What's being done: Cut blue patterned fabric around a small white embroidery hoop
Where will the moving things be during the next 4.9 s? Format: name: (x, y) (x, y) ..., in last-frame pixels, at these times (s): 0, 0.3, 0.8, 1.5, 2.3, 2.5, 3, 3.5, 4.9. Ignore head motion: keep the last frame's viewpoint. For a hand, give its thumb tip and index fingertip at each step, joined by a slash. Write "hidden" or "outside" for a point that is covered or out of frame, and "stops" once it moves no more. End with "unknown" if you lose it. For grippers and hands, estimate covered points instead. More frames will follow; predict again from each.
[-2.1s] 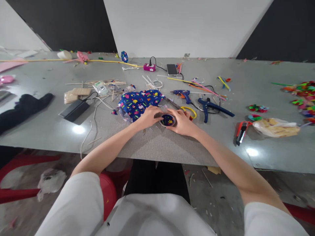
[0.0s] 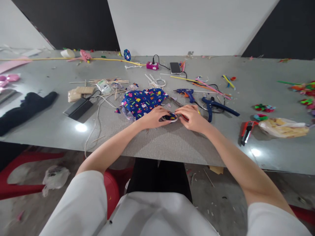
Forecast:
left hand: (170, 123)/(173, 118) (169, 117)/(173, 115) (170, 118)/(173, 115) (171, 124)/(174, 115) (163, 103)/(166, 111) (164, 104)/(164, 110) (168, 109)/(169, 106) (169, 110)/(173, 105) (171, 111)/(171, 110)
right hand: (180, 118)/(173, 116) (176, 120)/(172, 113) (176, 117)/(172, 116) (176, 118)/(174, 117) (179, 121)/(171, 120) (179, 121)/(171, 121) (180, 121)/(171, 122) (174, 123)/(172, 113) (175, 114)/(177, 116)

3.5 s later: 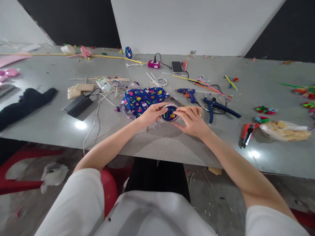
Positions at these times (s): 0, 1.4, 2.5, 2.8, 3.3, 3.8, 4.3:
small white hoop with blue patterned fabric: (170, 113) (170, 115) (163, 105) (163, 104) (164, 106) (165, 109) (164, 111)
scissors with red and yellow handles: (183, 106) (183, 106) (187, 104) (192, 104) (186, 112) (184, 116) (183, 116)
left hand: (169, 110)/(174, 105) (172, 111)/(172, 110) (164, 103)/(163, 102) (164, 102)/(163, 101) (165, 105)/(164, 103) (167, 109)/(165, 107) (167, 110)/(165, 107)
right hand: (174, 123)/(173, 113) (176, 114)/(177, 116) (189, 109)/(190, 104) (184, 110)/(193, 104) (183, 118)/(188, 114) (182, 121)/(188, 119) (183, 122)/(192, 122)

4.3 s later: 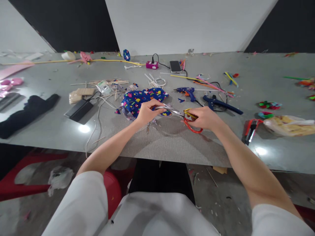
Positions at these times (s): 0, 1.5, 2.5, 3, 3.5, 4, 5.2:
small white hoop with blue patterned fabric: (163, 111) (163, 113) (165, 116) (170, 115) stops
scissors with red and yellow handles: (183, 115) (185, 112) (191, 108) (191, 106) (191, 107) (187, 111) (185, 113)
left hand: (165, 110)/(164, 107) (166, 111)/(163, 108) (167, 112)/(167, 112) (168, 111)/(167, 110) (168, 112)/(167, 111) (170, 118)/(170, 115) (170, 117)/(174, 115)
right hand: (182, 122)/(192, 121) (185, 118)/(194, 118) (182, 112)/(192, 115) (177, 117)/(187, 113) (178, 116)/(188, 113) (176, 118)/(183, 115) (174, 119)/(179, 115)

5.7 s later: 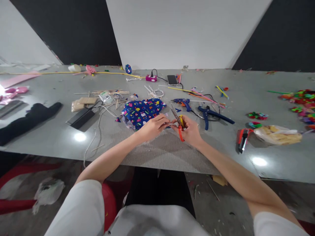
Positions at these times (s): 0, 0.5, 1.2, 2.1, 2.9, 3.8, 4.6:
scissors with red and yellow handles: (179, 122) (182, 120) (190, 114) (188, 116) (190, 115) (187, 118) (181, 121)
left hand: (169, 125)/(171, 125) (167, 122)/(168, 122) (166, 121)/(167, 119) (166, 119)/(166, 118) (166, 119)/(164, 119) (166, 121)/(165, 120) (169, 125)/(169, 124)
right hand: (170, 128)/(175, 124) (172, 126)/(177, 123) (179, 119)/(187, 118) (177, 123)/(185, 120) (177, 122)/(185, 120) (176, 123)/(182, 120) (172, 127)/(178, 124)

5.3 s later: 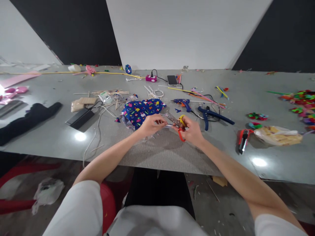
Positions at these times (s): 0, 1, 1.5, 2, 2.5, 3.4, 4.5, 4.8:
small white hoop with blue patterned fabric: (167, 125) (169, 125) (169, 124) (168, 123) (166, 118) (162, 115) (160, 116) (160, 115)
scissors with red and yellow handles: (178, 124) (180, 121) (182, 120) (181, 122) (190, 119) (182, 120) stops
left hand: (168, 124)/(166, 125) (168, 124)/(168, 123) (168, 122)/(168, 120) (166, 122)/(168, 121) (161, 116)/(163, 116) (159, 114)/(161, 114) (159, 115)/(160, 115) (158, 114)/(158, 114)
right hand: (171, 129)/(179, 126) (172, 127)/(177, 123) (173, 125)/(178, 122) (173, 126)/(178, 122) (181, 123)/(184, 120) (178, 127)/(187, 121) (180, 126)/(187, 124) (181, 126)/(188, 124)

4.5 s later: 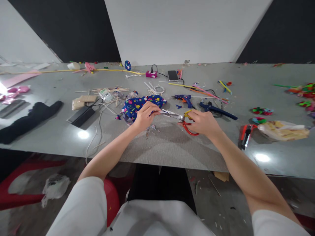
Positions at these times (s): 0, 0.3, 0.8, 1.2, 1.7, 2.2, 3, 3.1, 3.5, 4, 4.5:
small white hoop with blue patterned fabric: (160, 112) (160, 112) (160, 112) (160, 113) (160, 113) (161, 115) (165, 112) (166, 113) (171, 120) stops
left hand: (160, 111)/(160, 112) (158, 111)/(158, 110) (158, 111)/(158, 110) (160, 113)/(160, 112) (160, 113)/(160, 112) (161, 114)/(161, 113) (159, 108)/(161, 108) (160, 109)/(161, 109) (166, 116)/(167, 115) (167, 117)/(168, 115) (168, 118)/(169, 116)
right hand: (180, 122)/(188, 120) (182, 122)/(189, 120) (181, 123)/(190, 121) (180, 123)/(188, 120) (180, 123)/(187, 119) (180, 122)/(188, 120) (185, 119)/(185, 116) (184, 116)/(183, 116) (177, 115)/(176, 119) stops

